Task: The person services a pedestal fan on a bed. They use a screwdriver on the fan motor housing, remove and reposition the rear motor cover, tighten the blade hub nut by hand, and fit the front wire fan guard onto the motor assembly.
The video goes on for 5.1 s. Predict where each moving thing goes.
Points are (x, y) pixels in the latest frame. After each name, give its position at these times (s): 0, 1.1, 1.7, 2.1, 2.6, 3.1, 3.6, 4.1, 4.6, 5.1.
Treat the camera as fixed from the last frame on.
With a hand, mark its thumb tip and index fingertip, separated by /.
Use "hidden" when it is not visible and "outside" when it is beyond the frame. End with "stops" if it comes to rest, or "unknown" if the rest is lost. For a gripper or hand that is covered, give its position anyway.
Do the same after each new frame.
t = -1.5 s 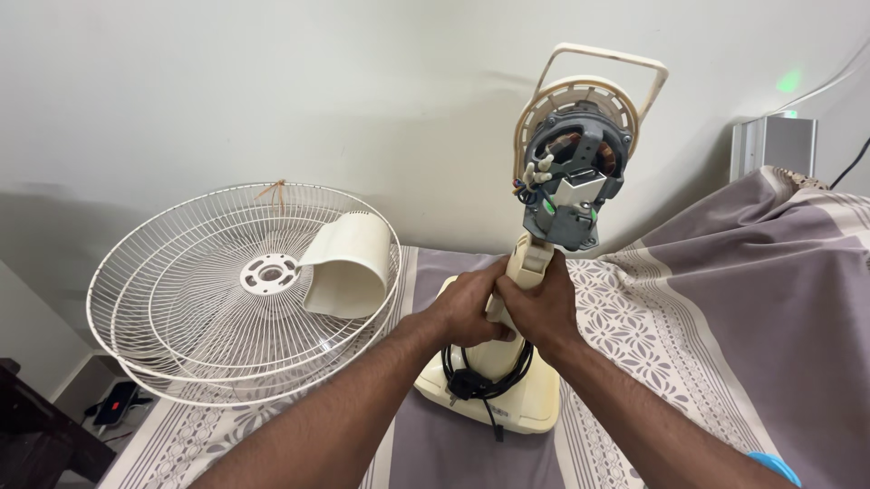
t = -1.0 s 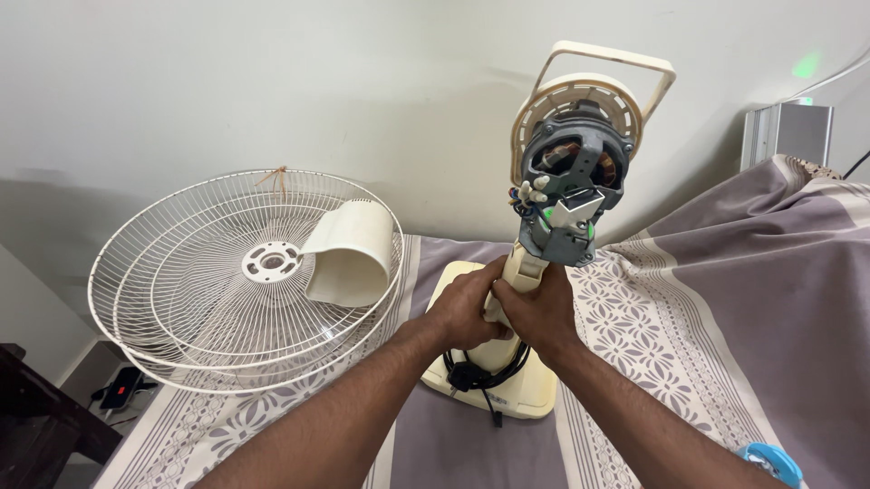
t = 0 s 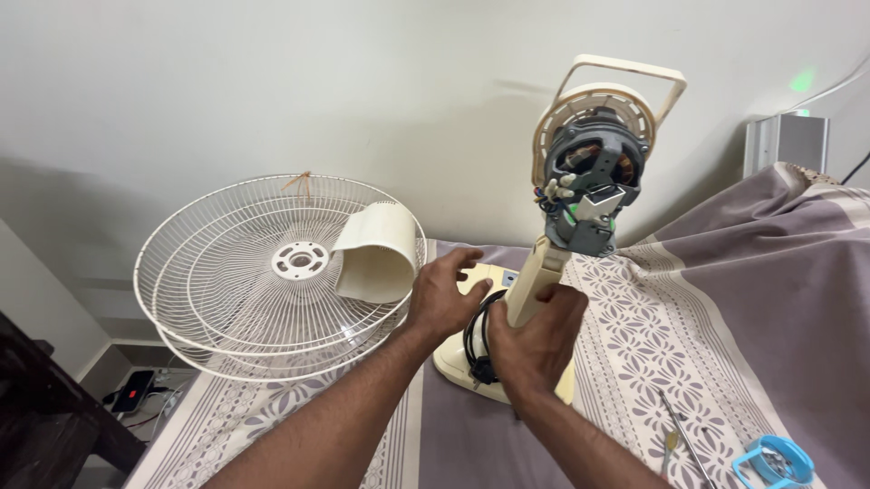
cream plastic motor cover: (377, 253) (375, 238) (374, 243) (389, 234) (409, 242) (428, 262) (454, 314) (542, 315) (564, 280) (574, 242)
left hand: (490, 283)/(478, 254) (412, 256)/(398, 265) (409, 241)/(405, 249) (390, 217)/(385, 225) (384, 199)/(379, 199) (410, 187)/(379, 166) (436, 270)/(392, 241) (494, 307)/(461, 258) (520, 270)/(484, 233) (534, 238)/(499, 213)
right hand: (500, 303)/(545, 294) (415, 259)/(426, 246) (424, 267)/(432, 240) (428, 274)/(445, 210) (407, 288)/(440, 198) (409, 301)/(458, 209) (451, 337)/(509, 270) (550, 316)/(565, 289) (584, 269)/(577, 269) (595, 231)/(577, 251)

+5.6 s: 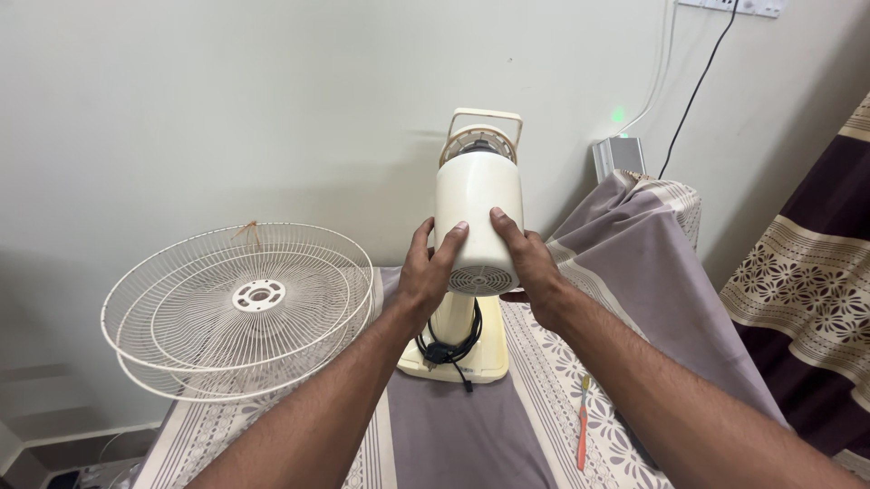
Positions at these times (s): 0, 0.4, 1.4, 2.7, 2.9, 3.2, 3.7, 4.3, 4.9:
cream plastic motor cover: (478, 221) (483, 214) (491, 198) (494, 194) (495, 192) (496, 192) (496, 191) (491, 192) (469, 192)
left hand: (460, 228)/(430, 222) (466, 219)/(435, 216) (476, 194)/(448, 200) (473, 177)/(450, 194) (475, 175)/(450, 193) (473, 172)/(450, 192) (483, 180)/(451, 192) (512, 219)/(461, 195) (486, 216)/(432, 194)
right hand: (499, 216)/(497, 240) (504, 207)/(501, 231) (513, 182)/(512, 212) (521, 158)/(495, 213) (523, 157)/(496, 212) (527, 155)/(498, 203) (522, 150)/(496, 205) (549, 176)/(531, 211) (511, 199)/(508, 189)

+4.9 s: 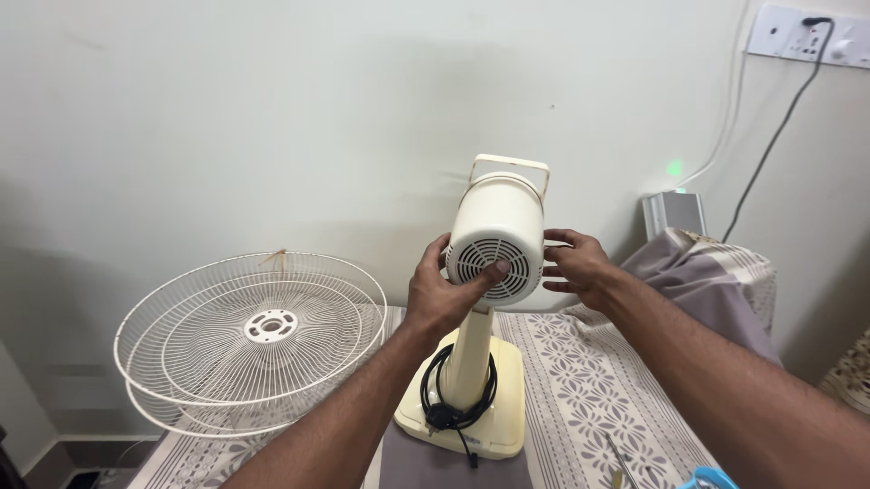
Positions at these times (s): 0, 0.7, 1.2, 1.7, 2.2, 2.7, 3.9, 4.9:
cream plastic motor cover: (496, 240) (482, 238) (481, 237) (481, 238) (478, 238) (480, 238) (515, 242) (518, 242)
left hand: (506, 269)/(454, 239) (489, 264)/(469, 246) (485, 260)/(468, 245) (485, 264)/(464, 248) (481, 259)/(462, 246) (484, 260)/(466, 245) (526, 275)/(469, 229) (474, 228)/(486, 223)
right hand: (543, 251)/(542, 239) (518, 249)/(516, 235) (515, 249)/(518, 236) (509, 266)/(503, 248) (512, 266)/(503, 253) (510, 266)/(506, 252) (558, 224)/(567, 229) (492, 254)/(564, 216)

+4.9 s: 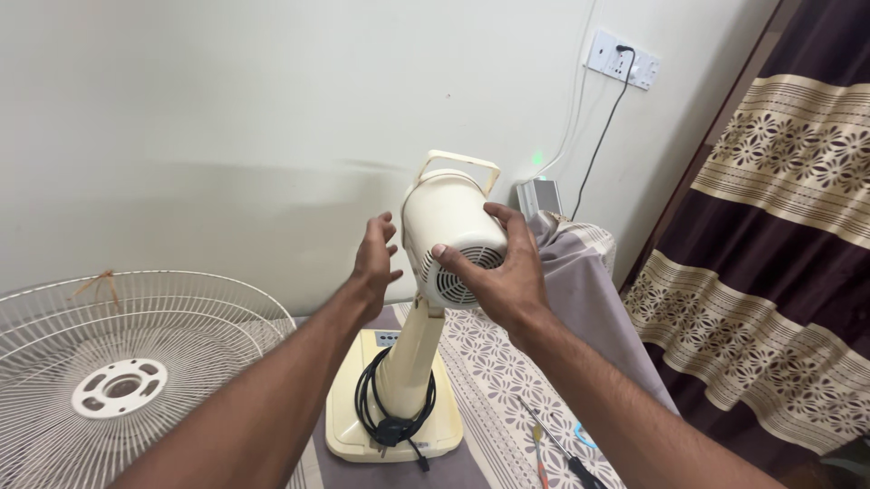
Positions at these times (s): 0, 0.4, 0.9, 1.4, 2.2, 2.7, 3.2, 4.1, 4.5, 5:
left hand: (386, 224)/(390, 215) (392, 213)/(418, 213) (411, 218)/(402, 215) (420, 225)/(433, 231) (409, 223)/(415, 234) (407, 225)/(414, 237) (409, 226)/(416, 239) (404, 228)/(406, 242) stops
right hand: (436, 255)/(490, 209) (442, 253)/(492, 208) (446, 250)/(487, 203) (476, 230)/(477, 199) (469, 230)/(472, 198) (467, 233)/(472, 199) (469, 235)/(472, 202) (464, 237)/(469, 202) (464, 236)/(470, 201) (463, 238)/(476, 204)

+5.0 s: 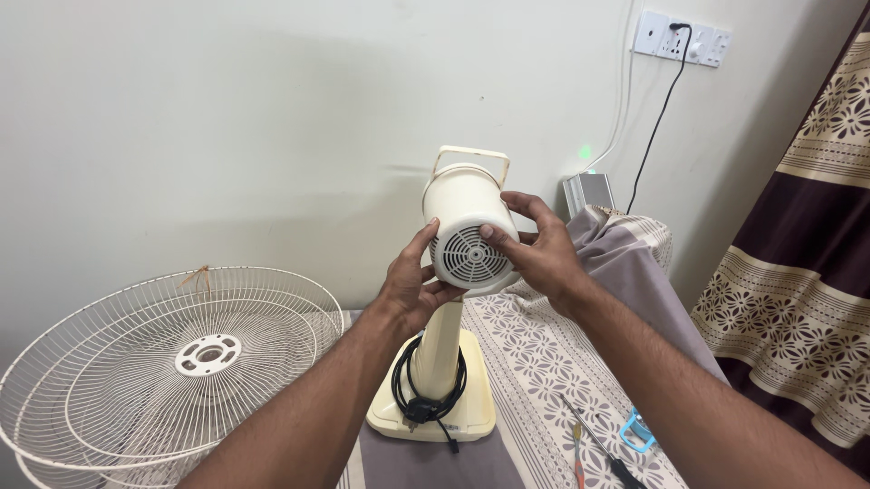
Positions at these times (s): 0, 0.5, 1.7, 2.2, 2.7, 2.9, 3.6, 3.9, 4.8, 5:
left hand: (431, 223)/(440, 240) (429, 235)/(436, 247) (434, 244)/(445, 244) (421, 251)/(418, 260) (435, 338)/(437, 343) (458, 373)/(453, 368) (523, 395)/(517, 392) (564, 409)/(557, 407) (565, 432)/(558, 426) (562, 436)/(555, 430)
right hand: (484, 229)/(503, 197) (481, 246)/(507, 212) (481, 263)/(507, 216) (478, 292)/(514, 241) (491, 351)/(500, 340) (496, 374)/(498, 371) (538, 398)/(541, 397) (582, 412)/(587, 410) (578, 434)/(572, 427) (575, 437)/(569, 431)

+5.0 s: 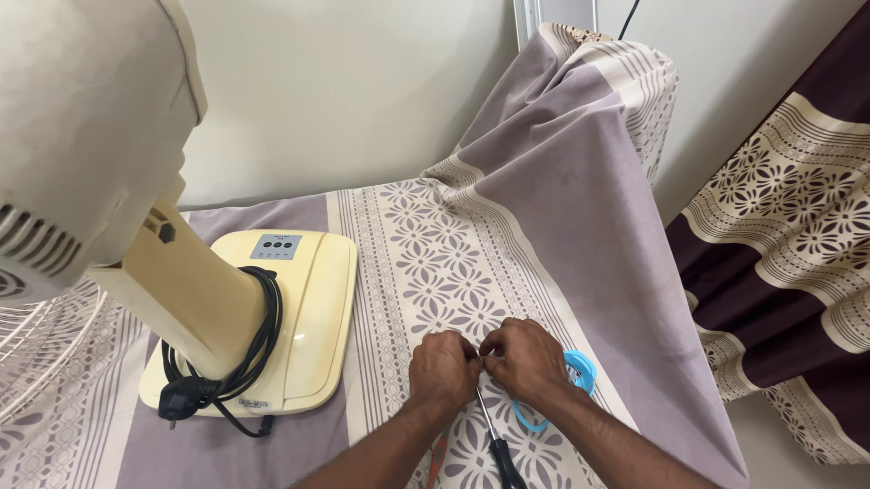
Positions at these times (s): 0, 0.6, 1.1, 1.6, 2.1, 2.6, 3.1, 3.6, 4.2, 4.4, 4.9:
cream plastic motor cover: (82, 143) (82, 143) (82, 143) (82, 143) (82, 143) (80, 91) (56, 88) (44, 88) (51, 84) (51, 84) (71, 85)
small metal screw: hidden (481, 345) (445, 341) (372, 311) (250, 254) (220, 187) (206, 171) (199, 162) (187, 151) (184, 149) (155, 153)
left hand: (475, 364)/(471, 354) (475, 350)/(472, 342) (438, 348)/(436, 339) (363, 317)/(363, 308) (120, 204)/(257, 205) (126, 148)/(263, 169) (111, 142)/(236, 151) (108, 140)/(223, 140) (120, 135)/(230, 138) (119, 136)/(229, 135) (135, 125)/(249, 144)
right hand: (492, 365)/(487, 356) (489, 350)/(490, 342) (450, 343)/(454, 333) (374, 316)/(379, 295) (251, 262)/(257, 239) (225, 207)/(233, 184) (206, 185)/(222, 163) (203, 180)/(219, 157) (190, 165)/(206, 145) (187, 163)/(206, 145) (157, 168)/(175, 148)

